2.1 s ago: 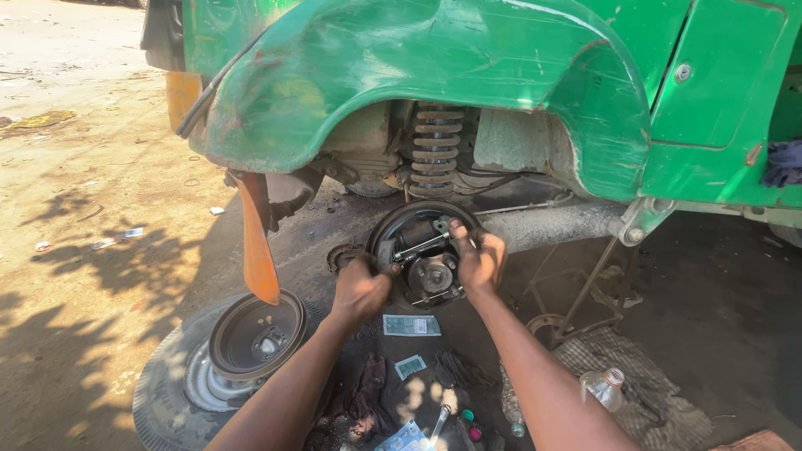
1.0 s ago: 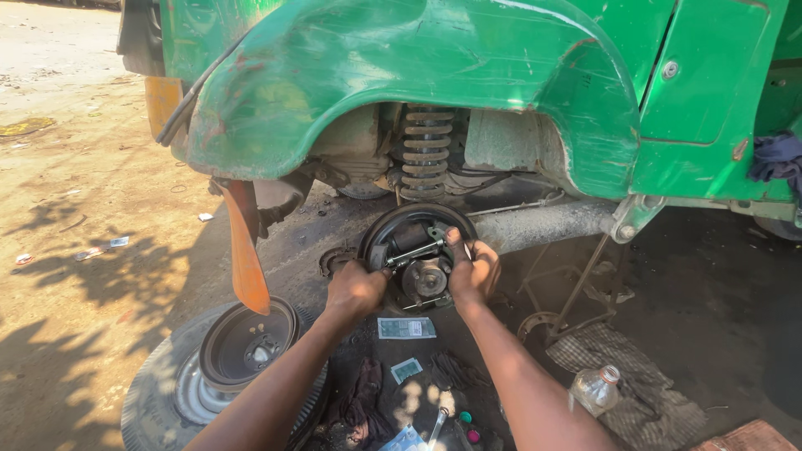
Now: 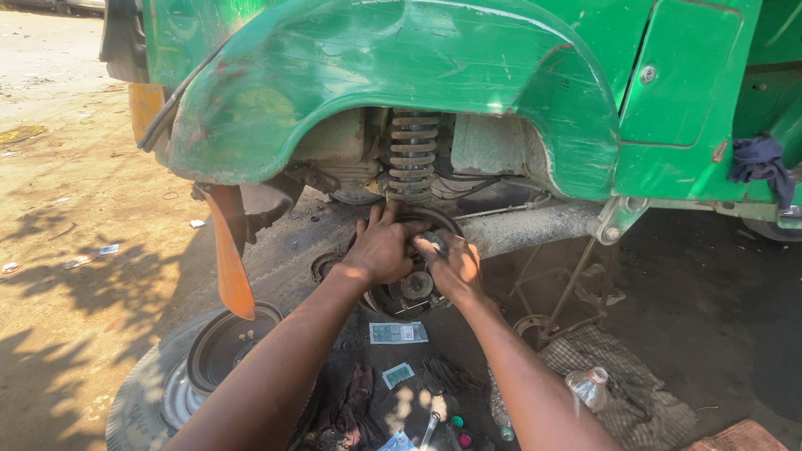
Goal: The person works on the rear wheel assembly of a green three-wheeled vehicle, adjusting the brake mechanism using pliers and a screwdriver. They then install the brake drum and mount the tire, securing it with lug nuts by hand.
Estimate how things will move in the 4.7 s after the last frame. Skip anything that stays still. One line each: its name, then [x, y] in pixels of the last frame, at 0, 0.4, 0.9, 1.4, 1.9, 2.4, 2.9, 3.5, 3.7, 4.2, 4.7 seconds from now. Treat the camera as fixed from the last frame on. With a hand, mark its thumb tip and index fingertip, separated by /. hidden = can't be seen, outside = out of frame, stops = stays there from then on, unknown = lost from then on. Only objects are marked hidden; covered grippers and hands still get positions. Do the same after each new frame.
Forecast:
left hand: [407, 260]/[424, 227] [415, 247]/[418, 227] [413, 246]/[413, 232] [410, 250]/[423, 216] [408, 247]/[414, 225] [414, 249]/[414, 221] [412, 253]/[413, 227] [405, 253]/[408, 231] [398, 249]/[398, 238] [354, 254]/[358, 243] [341, 249]/[344, 240]
right hand: [415, 239]/[435, 230] [429, 236]/[438, 236] [425, 235]/[429, 237] [432, 229]/[434, 234] [430, 222]/[431, 233] [427, 222]/[431, 231] [432, 222]/[431, 233] [477, 264]/[471, 247] [471, 282]/[469, 257] [472, 285]/[454, 260] [467, 280]/[448, 260]

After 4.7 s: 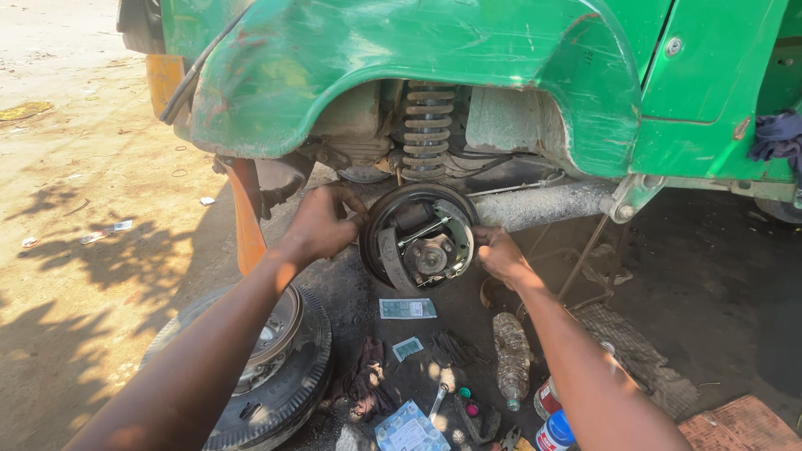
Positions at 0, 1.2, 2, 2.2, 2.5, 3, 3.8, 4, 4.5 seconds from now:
red-handled pliers: hidden [501, 450] [501, 450] [501, 450] [501, 450] [501, 450] [508, 440] [527, 395] [509, 276]
left hand: [357, 223]/[359, 214] [271, 396]/[284, 382] [284, 362]/[286, 355] [336, 345]/[336, 344] [459, 338]/[453, 337] [500, 403]/[497, 381] [517, 417]/[506, 415] [523, 366]/[511, 373] [500, 300]/[497, 318]
right hand: [478, 255]/[459, 236] [477, 339]/[478, 335] [475, 348]/[474, 343] [470, 346]/[470, 343] [460, 334]/[456, 337] [530, 308]/[532, 318] [532, 345]/[538, 343] [529, 341]/[535, 344] [509, 267]/[504, 283]

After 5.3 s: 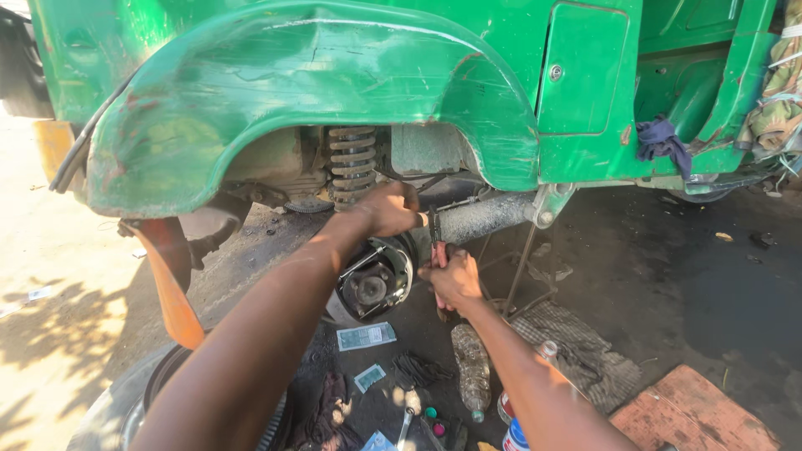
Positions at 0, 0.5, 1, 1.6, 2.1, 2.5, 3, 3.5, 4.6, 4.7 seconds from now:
red-handled pliers: [439, 259] [432, 266] [423, 273] [427, 273] [426, 275] [426, 276] [425, 277] [432, 269] [446, 269] [424, 282]
left hand: [416, 223]/[409, 211] [414, 210]/[420, 215] [417, 239]/[430, 241] [412, 243]/[435, 247] [413, 248]/[437, 255] [411, 252]/[437, 257] [406, 254]/[436, 259] [397, 262]/[440, 252] [402, 265]/[425, 259] [403, 264]/[427, 258]
right hand: [427, 271]/[434, 271] [433, 279]/[418, 265] [424, 284]/[418, 278] [427, 282]/[421, 277] [426, 284]/[417, 276] [420, 282]/[414, 276] [405, 284]/[406, 274] [407, 278]/[427, 262] [433, 293]/[438, 286] [423, 289]/[417, 275]

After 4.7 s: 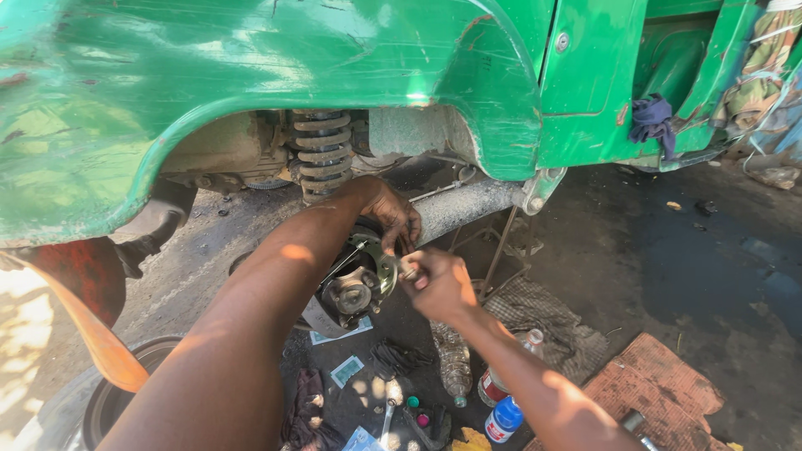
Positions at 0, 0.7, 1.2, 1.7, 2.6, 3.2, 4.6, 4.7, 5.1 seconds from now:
red-handled pliers: [411, 271] [386, 265] [406, 262] [453, 275] [436, 273] [423, 283] [440, 328] [447, 317] [449, 318]
right hand: [413, 282]/[405, 266] [394, 281]/[397, 275] [406, 289]/[417, 272] [436, 277]/[439, 276] [420, 268]/[417, 261] [394, 273]/[414, 270] [421, 299]/[423, 307] [437, 308]/[442, 315] [468, 341]/[457, 311]

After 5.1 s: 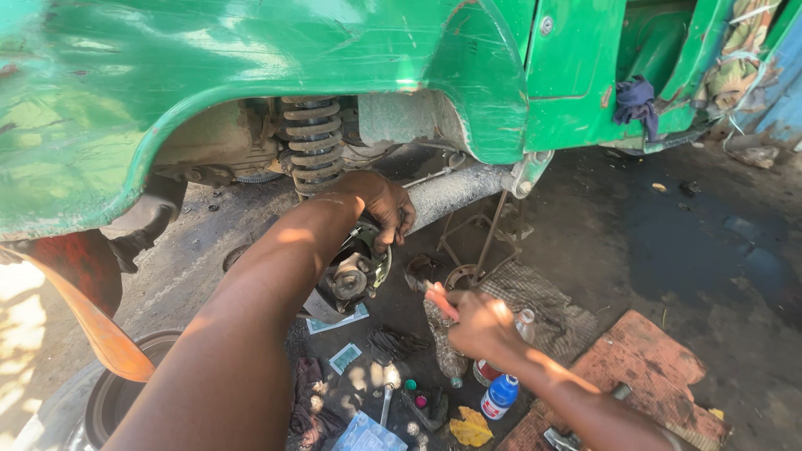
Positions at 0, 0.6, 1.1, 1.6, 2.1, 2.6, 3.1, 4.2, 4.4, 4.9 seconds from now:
red-handled pliers: [442, 302] [416, 280] [398, 277] [387, 280] [390, 280] [411, 286] [429, 277] [404, 292] [406, 288] [406, 285]
left hand: [379, 244]/[398, 235] [377, 246]/[396, 237] [377, 245]/[397, 236] [371, 240]/[397, 240] [379, 238]/[404, 239] [393, 236]/[407, 230] [335, 213]/[339, 202] [227, 313]/[227, 297] [225, 316]/[225, 301] [227, 318]/[222, 306]
right hand: [461, 323]/[450, 295] [438, 319]/[441, 290] [401, 315]/[416, 308] [385, 317]/[395, 306] [386, 311]/[396, 302] [406, 293]/[401, 301] [446, 313]/[414, 285] [392, 279]/[396, 299] stops

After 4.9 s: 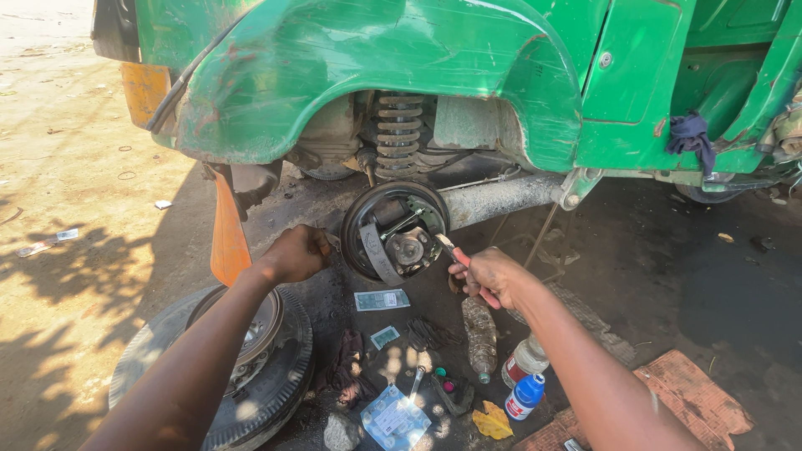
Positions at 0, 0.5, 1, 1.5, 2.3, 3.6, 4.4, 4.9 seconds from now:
red-handled pliers: [464, 264] [452, 261] [439, 249] [460, 240] [461, 278] [404, 294] [395, 328] [384, 316]
left hand: [326, 263]/[323, 255] [323, 268]/[321, 262] [321, 267]/[318, 260] [385, 242]/[361, 252] [390, 253]/[368, 237] [387, 254]/[367, 219] stops
right hand: [456, 259]/[456, 277] [459, 286]/[442, 276] [434, 247]/[425, 264] [467, 271]/[456, 248] [436, 271]/[444, 275] [408, 277]/[414, 277] [414, 315]/[409, 317] [396, 302]/[397, 310]

